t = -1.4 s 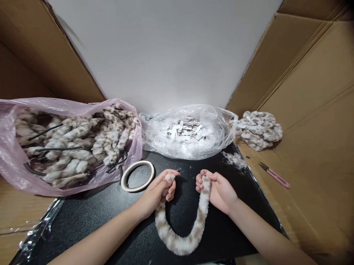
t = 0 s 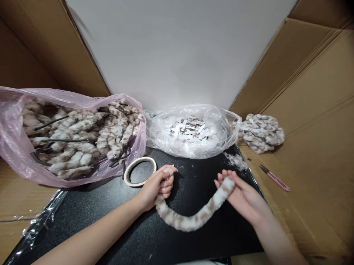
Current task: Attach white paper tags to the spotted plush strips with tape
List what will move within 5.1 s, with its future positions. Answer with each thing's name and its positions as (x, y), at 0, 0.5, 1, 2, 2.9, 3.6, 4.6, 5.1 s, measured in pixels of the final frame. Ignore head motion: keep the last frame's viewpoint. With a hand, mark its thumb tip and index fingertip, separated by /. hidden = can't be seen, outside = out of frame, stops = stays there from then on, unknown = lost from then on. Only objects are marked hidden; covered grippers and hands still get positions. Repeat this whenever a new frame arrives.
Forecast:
spotted plush strip: (189, 223) (217, 187) (217, 189) (164, 197) (157, 180) (164, 218) (164, 224) (163, 226)
left hand: (172, 174)/(175, 171) (169, 172)/(172, 170) (169, 171)/(171, 170) (163, 164)/(164, 164) (108, 140)/(105, 139) (174, 172)/(179, 174) (182, 182)/(181, 192) (182, 181)/(182, 190)
right hand: (231, 172)/(228, 173) (280, 173)/(283, 170) (281, 176)/(284, 176) (163, 203)/(170, 211) (211, 196)/(214, 202) (189, 181)/(183, 172) (181, 175)/(178, 175) (181, 175)/(176, 177)

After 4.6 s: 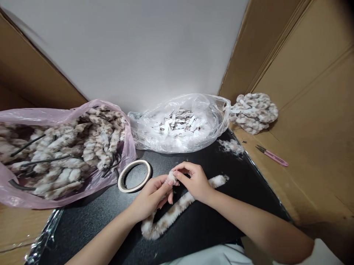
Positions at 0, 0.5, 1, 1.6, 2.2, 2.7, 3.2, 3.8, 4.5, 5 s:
spotted plush strip: (162, 225) (161, 226) (161, 229) (149, 205) (171, 215) (177, 205) (171, 211) (173, 215) (171, 227) (170, 244)
left hand: (175, 180)/(177, 188) (175, 179)/(178, 187) (173, 177)/(176, 183) (125, 156)/(122, 164) (160, 173)/(164, 177) (161, 167)/(160, 175) (157, 168)/(159, 185) (163, 176)/(160, 188) (159, 200)/(160, 200) (157, 200)/(152, 222)
right hand: (174, 173)/(171, 173) (173, 173)/(169, 175) (182, 168)/(172, 170) (151, 221)/(156, 230) (157, 175)/(154, 170) (163, 157)/(163, 156) (164, 171)/(157, 177) (165, 183)/(158, 176) (169, 189)/(160, 190) (161, 181)/(157, 178)

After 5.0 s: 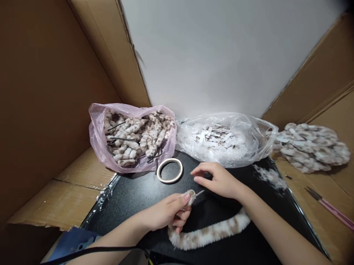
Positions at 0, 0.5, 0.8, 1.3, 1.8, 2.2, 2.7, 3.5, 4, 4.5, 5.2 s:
spotted plush strip: (196, 239) (190, 215) (212, 201) (212, 199) (213, 201) (212, 200) (216, 202) (214, 202) (213, 202) stops
white tape roll: (170, 171) (184, 166) (223, 170) (217, 156) (224, 166) (217, 171) (224, 166) (212, 158) (209, 158) (209, 160) (225, 178)
left hand: (191, 195)/(182, 213) (164, 178)/(154, 186) (207, 163)/(198, 161) (206, 163)/(202, 165) (213, 176)/(203, 175) (218, 178)/(206, 178) (213, 179)/(208, 179) (214, 172)/(212, 175) (217, 172)/(215, 174) (216, 173)/(212, 177) (220, 182)/(215, 186)
right hand: (194, 182)/(190, 178) (190, 175)/(186, 174) (219, 182)/(216, 174) (229, 145)/(230, 154) (228, 147)/(229, 166) (214, 155)/(221, 170) (224, 148)/(233, 162) (221, 165)/(223, 166) (218, 166)/(221, 168) (222, 167)/(222, 169) (230, 163)/(233, 162)

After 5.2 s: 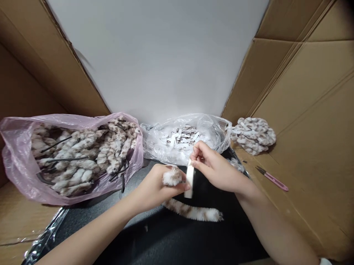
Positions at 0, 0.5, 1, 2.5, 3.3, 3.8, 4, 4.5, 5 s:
spotted plush strip: (181, 209) (185, 209) (177, 206) (158, 209) (158, 212) (159, 213) (158, 213) (152, 218) (143, 220)
white tape roll: (189, 179) (186, 167) (183, 161) (165, 172) (168, 176) (170, 177) (163, 182) (159, 188) (209, 188)
piece of white tape: hidden hidden hidden (192, 158) (178, 180) hidden hidden hidden (159, 181)
left hand: (188, 183)/(184, 189) (191, 186)/(190, 184) (178, 165)/(176, 173) (170, 166)/(166, 173) (172, 175)/(171, 178) (174, 174)/(171, 178) (175, 171)/(171, 174) (174, 176)/(165, 178) (155, 181)/(148, 186)
right hand: (194, 162)/(196, 161) (192, 157)/(195, 156) (194, 161)/(200, 162) (214, 147)/(222, 145) (173, 162)/(175, 166) (177, 174)/(177, 170) (180, 173)/(175, 175) (173, 187)/(173, 196) (198, 193)/(196, 186)

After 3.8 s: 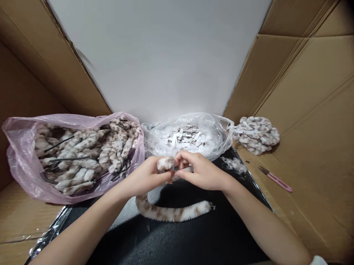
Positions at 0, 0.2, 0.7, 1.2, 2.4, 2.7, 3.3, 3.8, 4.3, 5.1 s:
spotted plush strip: (160, 213) (160, 214) (153, 219) (145, 220) (174, 207) (185, 205) (190, 204) (187, 205) (195, 204) (194, 203)
white tape roll: (171, 177) (164, 182) (161, 188) (211, 189) (152, 181) stops
piece of white tape: hidden hidden hidden (161, 181) (196, 187) (198, 188) (200, 188) (192, 189) (194, 182) (198, 170)
left hand: (175, 174)/(173, 178) (177, 171)/(173, 174) (176, 177)/(167, 178) (156, 181)/(150, 186) (193, 171)/(189, 183) (197, 172)/(197, 183) (197, 175)/(208, 172) (193, 174)/(203, 172) (197, 192)/(212, 186) (192, 189)/(203, 187)
right hand: (178, 174)/(178, 170) (182, 173)/(176, 176) (175, 188)/(175, 197) (200, 194)/(198, 187) (197, 179)/(212, 142) (197, 176)/(212, 147) (199, 175)/(210, 151) (194, 180)/(196, 161) (198, 173)/(196, 183) (196, 175)/(200, 161)

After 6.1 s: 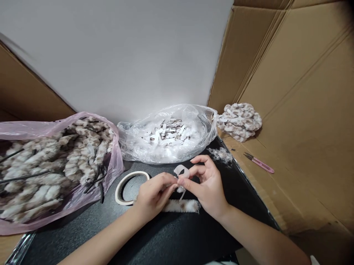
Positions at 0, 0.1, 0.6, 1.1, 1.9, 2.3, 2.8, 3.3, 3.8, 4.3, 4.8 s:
spotted plush strip: (174, 206) (174, 206) (171, 207) (163, 210) (152, 217) (151, 218) (154, 216) (164, 210) (160, 212) (171, 207) (180, 208)
piece of white tape: (181, 174) (179, 176) (177, 183) (177, 194) (162, 189) (163, 189) (172, 190) (177, 193) (169, 184) (173, 179) (194, 198)
left hand: (174, 184)/(178, 186) (173, 184)/(175, 184) (174, 181)/(172, 188) (172, 181)/(167, 192) (175, 173)/(168, 192) (176, 179)/(166, 192) (174, 183)/(164, 195) (174, 185)/(168, 191) (169, 176)/(160, 186) (165, 180)/(167, 183) (173, 191)/(177, 190)
right hand: (178, 179)/(191, 164) (177, 183)/(189, 170) (177, 187)/(181, 188) (174, 192)/(177, 193) (182, 183)/(173, 176) (179, 179)/(173, 178) (177, 179)/(173, 180) (175, 183)/(176, 179) (179, 176)/(172, 184) (188, 168)/(181, 169) (177, 184)/(174, 183)

